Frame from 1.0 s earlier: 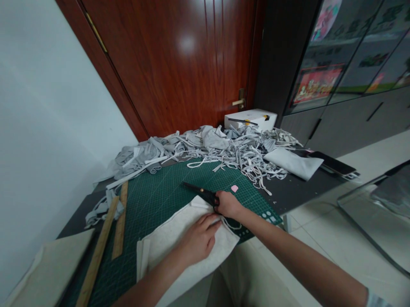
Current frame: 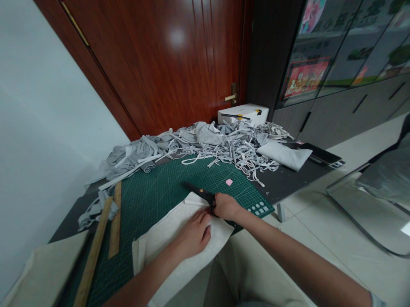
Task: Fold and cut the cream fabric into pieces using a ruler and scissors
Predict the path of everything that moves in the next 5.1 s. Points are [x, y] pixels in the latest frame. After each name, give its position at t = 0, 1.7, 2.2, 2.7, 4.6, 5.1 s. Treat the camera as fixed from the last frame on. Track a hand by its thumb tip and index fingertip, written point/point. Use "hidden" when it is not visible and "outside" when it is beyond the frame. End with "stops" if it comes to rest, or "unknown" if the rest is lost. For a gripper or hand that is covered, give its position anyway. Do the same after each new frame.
black scissors: [202, 193] [273, 245] [266, 245] [259, 245] [270, 227] [262, 243]
left hand: [209, 228]/[216, 219] [217, 245]/[227, 223] [216, 247]/[224, 220] stops
right hand: [216, 210]/[216, 205] [296, 277]/[299, 285] unknown

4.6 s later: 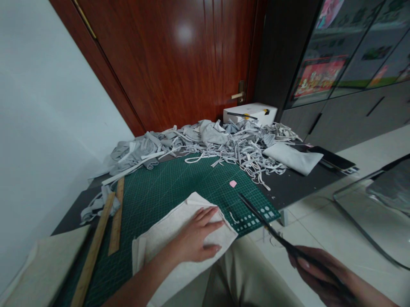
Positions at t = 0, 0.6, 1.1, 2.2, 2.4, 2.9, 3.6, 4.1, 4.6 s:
black scissors: [275, 235] [267, 251] hidden [253, 244] [253, 244] [252, 243] [253, 243] [252, 243] [249, 241]
left hand: [215, 250]/[224, 223] [214, 250]/[225, 223] [215, 249]/[225, 223] [214, 246]/[225, 224] [214, 245]/[225, 224] [213, 244]/[223, 224] [209, 221]/[215, 214] [209, 224]/[215, 209] [209, 224]/[214, 205]
right hand: [294, 262]/[292, 266] [275, 267]/[286, 277] unknown

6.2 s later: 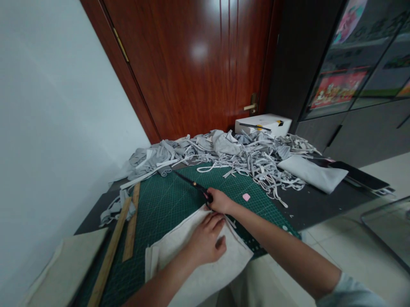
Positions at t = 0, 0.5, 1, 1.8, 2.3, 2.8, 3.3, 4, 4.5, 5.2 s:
black scissors: [199, 187] [193, 200] [199, 196] [212, 188] [263, 240] [263, 251] [256, 247] [255, 247] stops
left hand: [222, 240]/[227, 221] [223, 241]/[227, 222] [223, 241]/[229, 223] [222, 236]/[226, 218] [221, 237]/[228, 218] [222, 236]/[225, 213] [220, 229]/[225, 214] [220, 230]/[222, 208] [220, 230]/[220, 206] [220, 231]/[219, 206]
right hand: [209, 207]/[207, 200] [212, 212]/[206, 208] [217, 210]/[213, 207] [222, 205]/[222, 202] [276, 258]/[285, 268] [278, 272]/[286, 281] [263, 265]/[272, 270] [262, 270]/[270, 274] [266, 268]/[271, 275] [255, 260]/[265, 265]

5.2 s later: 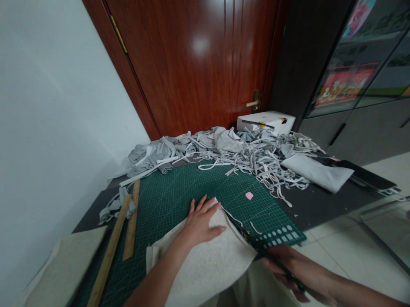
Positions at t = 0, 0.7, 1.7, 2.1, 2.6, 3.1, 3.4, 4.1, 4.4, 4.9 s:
black scissors: [258, 246] [256, 245] [267, 222] [216, 177] [206, 182] [205, 182] [202, 183] [253, 225] [256, 242] [253, 238]
left hand: [223, 230]/[221, 205] [221, 226]/[219, 202] [216, 218]/[219, 204] [216, 218]/[218, 204] [215, 218]/[214, 204] [215, 218]/[215, 212] [216, 219]/[223, 213] [216, 220]/[223, 209] [215, 219]/[222, 205] [215, 219]/[222, 205]
right hand: [261, 262]/[271, 266] [257, 258]/[269, 266] [270, 245]/[280, 251] [223, 203]/[224, 195] [213, 201]/[215, 192] [210, 197]/[212, 193] [211, 198]/[212, 193] [265, 240]/[269, 250] [268, 260]/[278, 268] [265, 251]/[275, 261]

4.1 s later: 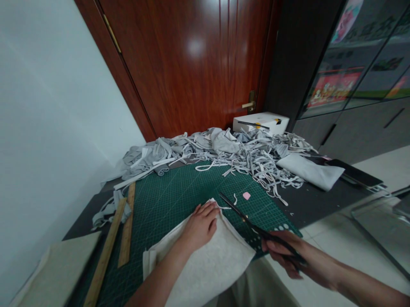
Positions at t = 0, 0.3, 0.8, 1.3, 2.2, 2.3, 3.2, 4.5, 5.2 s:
black scissors: [251, 225] [255, 242] [252, 238] [248, 236] [247, 237] [247, 237] [246, 234] hidden [241, 231]
left hand: [214, 221]/[221, 210] [213, 220]/[220, 206] [213, 221]/[220, 206] [207, 216]/[217, 202] [207, 217]/[215, 200] [208, 216]/[217, 202] [210, 215]/[217, 203] [209, 215]/[211, 195] [209, 215]/[212, 195]
right hand: [264, 239]/[268, 249] [267, 259]/[277, 267] [263, 251]/[273, 260] [253, 248]/[263, 256] [255, 248]/[262, 257] [256, 246]/[262, 258] [251, 245]/[261, 255] unknown

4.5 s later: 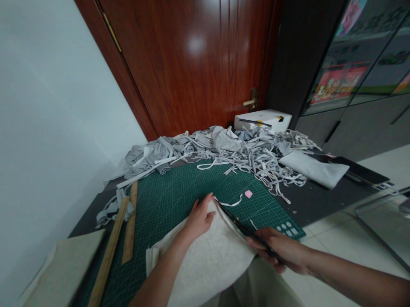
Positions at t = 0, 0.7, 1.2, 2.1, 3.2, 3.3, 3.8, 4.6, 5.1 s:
black scissors: hidden [243, 229] [243, 228] [241, 224] [240, 222] [240, 222] [240, 221] [239, 220] [238, 218]
left hand: [211, 213]/[213, 193] [211, 213]/[214, 193] [212, 212]/[215, 198] [211, 214]/[217, 203] stops

